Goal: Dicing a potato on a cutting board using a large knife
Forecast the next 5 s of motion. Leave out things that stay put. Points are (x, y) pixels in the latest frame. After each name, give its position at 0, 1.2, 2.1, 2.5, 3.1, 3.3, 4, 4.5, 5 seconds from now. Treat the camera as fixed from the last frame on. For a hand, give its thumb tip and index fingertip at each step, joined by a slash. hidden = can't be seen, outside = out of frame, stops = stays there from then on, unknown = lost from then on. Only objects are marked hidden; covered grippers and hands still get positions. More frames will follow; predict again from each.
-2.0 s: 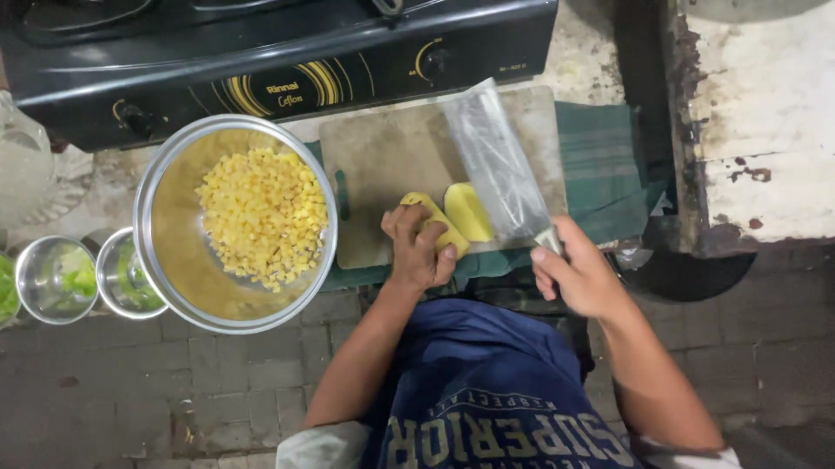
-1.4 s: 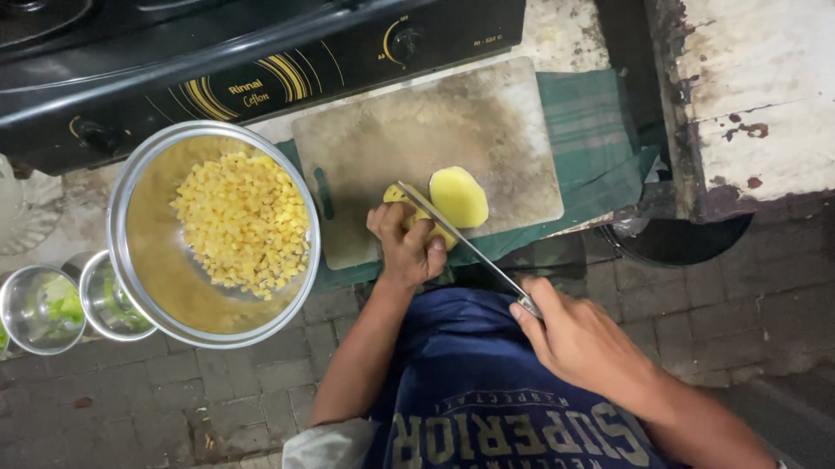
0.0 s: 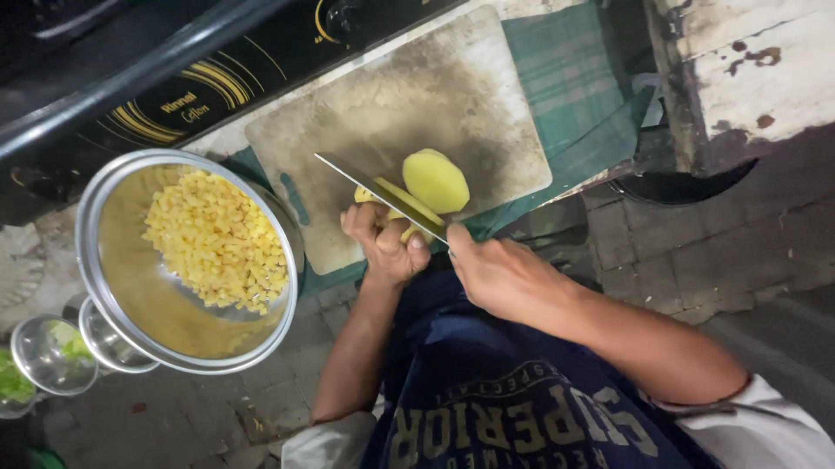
large steel cleaver: (386, 199) (431, 248) (389, 213) (386, 187) (432, 236) (433, 245) (422, 246) (403, 218) (381, 193)
right hand: (457, 258)/(463, 254) (498, 319)/(506, 301) (461, 279)/(470, 266) (447, 250)/(451, 226) (501, 309)/(512, 289) (503, 314)/(513, 295) (496, 317)/(512, 305) (480, 286)/(479, 268) (448, 254)/(449, 235)

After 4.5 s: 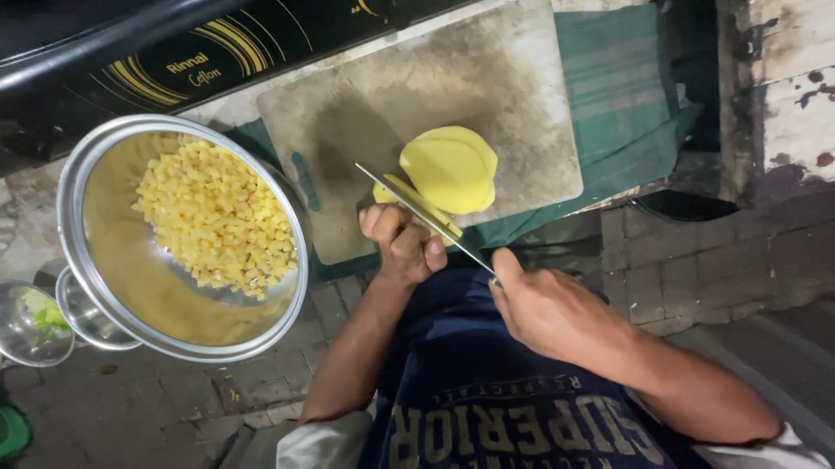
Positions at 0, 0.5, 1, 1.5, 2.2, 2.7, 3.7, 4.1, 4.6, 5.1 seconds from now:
large steel cleaver: (427, 219) (405, 189) (460, 179) (453, 250) (428, 236) (404, 220) (404, 224) (386, 208) (396, 205) (404, 219)
left hand: (436, 245)/(421, 234) (431, 243)/(418, 233) (431, 256)/(421, 244) (427, 254)/(424, 249) (435, 251)/(423, 238) (431, 250)/(419, 237) (433, 250)/(420, 240) (419, 243)/(410, 232) (429, 249)/(421, 235) (432, 247)/(426, 235)
right hand: (502, 299)/(503, 280) (470, 260)/(472, 240) (517, 272)/(530, 258) (523, 333)/(530, 313) (498, 318)/(507, 305) (474, 295)/(483, 284) (468, 293)/(480, 276) (447, 281)/(460, 253) (456, 275)/(466, 250) (461, 289)/(477, 273)

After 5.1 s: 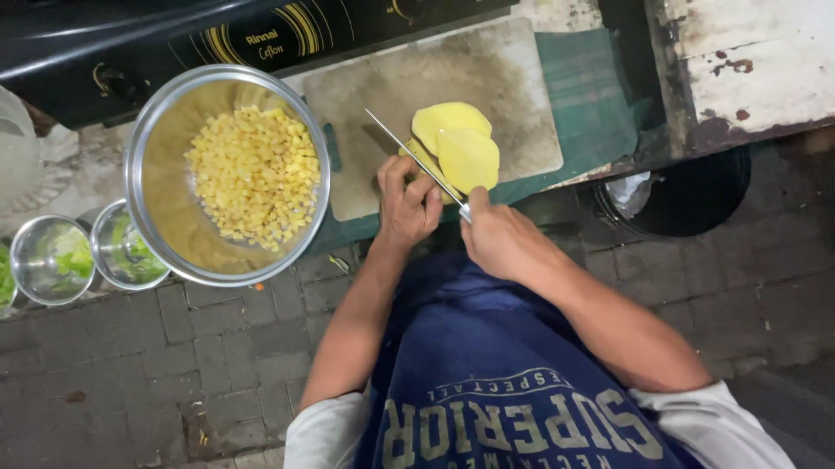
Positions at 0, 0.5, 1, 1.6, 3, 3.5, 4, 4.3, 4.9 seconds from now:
large steel cleaver: (416, 158) (421, 159) (429, 138) (502, 81) (544, 93) (559, 55) (536, 47) (536, 43) (523, 46)
peeled potato with rounded end: (424, 172) (436, 168) (430, 181) (382, 156) (391, 158) stops
stack of smaller potato slices: (467, 156) (467, 156) (467, 156) (467, 156) (475, 187) (464, 150) stops
left hand: (438, 189)/(433, 179) (437, 187)/(431, 179) (464, 198)/(420, 189) (443, 190)/(400, 147) (471, 210)/(486, 148) (477, 176)/(441, 99) (487, 161)/(442, 95) (487, 166)/(453, 102) (477, 174)/(458, 105)
right hand: (461, 222)/(476, 214) (469, 221)/(479, 211) (472, 191)/(483, 190) (513, 170)/(519, 161) (498, 189)/(526, 172) (506, 162)/(536, 140) (495, 149)/(519, 126) (490, 149)/(521, 130) (491, 148)/(523, 134)

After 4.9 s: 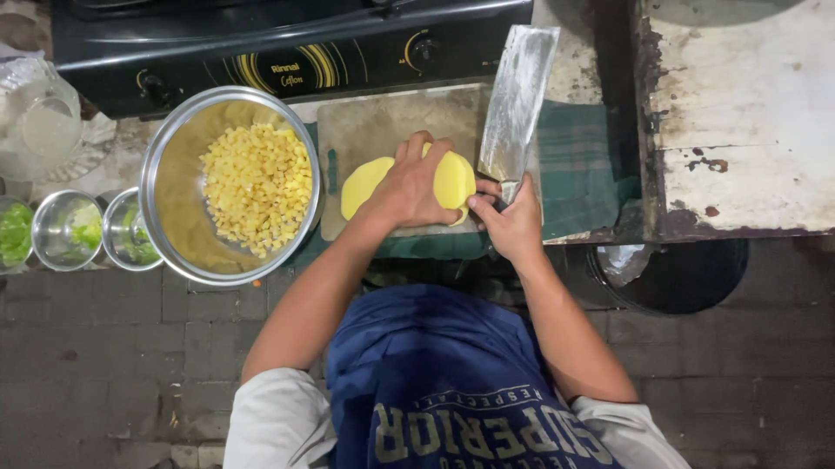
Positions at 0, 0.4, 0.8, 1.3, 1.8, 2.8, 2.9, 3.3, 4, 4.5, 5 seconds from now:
large steel cleaver: (517, 111) (514, 110) (500, 111) (502, 112) (501, 111) (507, 113) (508, 114) (511, 114) (542, 116) (540, 118) (520, 119)
stack of smaller potato slices: (451, 194) (452, 192) (450, 196) (449, 194) (442, 187) (446, 200) (446, 200) (446, 198) (437, 178) stops
stack of large potato slices: (444, 176) (444, 177) (442, 182) (427, 159) (386, 125) (372, 123) (372, 123) (372, 123) (372, 123) (385, 126) (406, 97)
left hand: (456, 219)/(450, 153) (455, 229)/(456, 153) (443, 229)/(455, 163) (428, 204)/(437, 134) (420, 156)/(370, 89) (426, 188)/(456, 176) (425, 188)/(452, 175) (425, 188)/(459, 191) (415, 153)/(422, 139) (416, 155)/(380, 103) (429, 144)/(395, 72)

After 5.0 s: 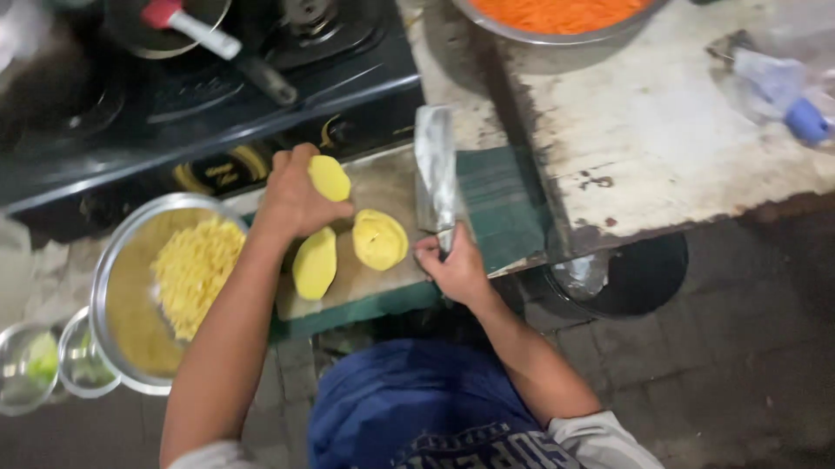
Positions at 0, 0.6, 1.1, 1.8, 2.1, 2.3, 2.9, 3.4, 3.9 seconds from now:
large steel cleaver: (437, 173) (426, 163) (423, 161) (413, 182) (418, 180) (413, 170) (420, 169) (407, 170) (412, 176)
peeled potato with rounded end: (314, 262) (314, 262) (314, 262) (319, 261) (331, 258) (325, 231) (561, 115) (547, 123) (558, 129)
stack of large potato slices: (325, 179) (588, 137) (587, 141) (556, 133) stops
left hand: (356, 214)/(315, 158) (572, 177)/(594, 101) (576, 181)/(595, 108) (327, 259)/(301, 244) (338, 255)/(320, 243) (329, 229)/(312, 208) (594, 118)/(586, 118) (593, 152)/(582, 145) (352, 258)/(341, 211)
right hand: (419, 253)/(439, 243) (424, 250)/(437, 244) (431, 253)/(436, 243) (404, 262)/(429, 246) (408, 259)/(429, 244) (415, 257)/(425, 246) (423, 253)/(437, 257) (428, 233)/(442, 231) (409, 252)/(432, 240)

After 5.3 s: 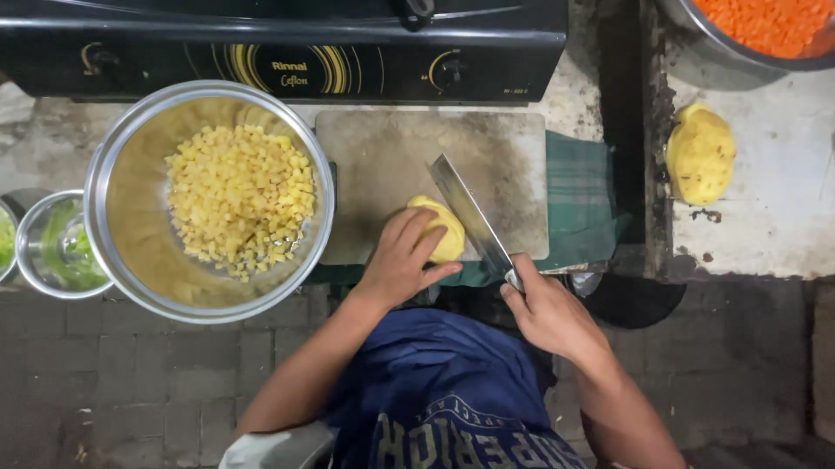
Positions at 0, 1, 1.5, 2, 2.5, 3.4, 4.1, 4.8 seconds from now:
large steel cleaver: (474, 219) (466, 228) (457, 219) (448, 205) (461, 212) (445, 213) (456, 203) (451, 213)
left hand: (463, 267)/(447, 228) (461, 248)/(459, 227) stops
right hand: (505, 291)/(508, 274) (503, 293)/(515, 293) (496, 282)/(504, 288) (483, 263)/(492, 271) (502, 281)/(505, 273) (486, 273)/(495, 279) (491, 267)/(500, 265) (490, 279)/(499, 280)

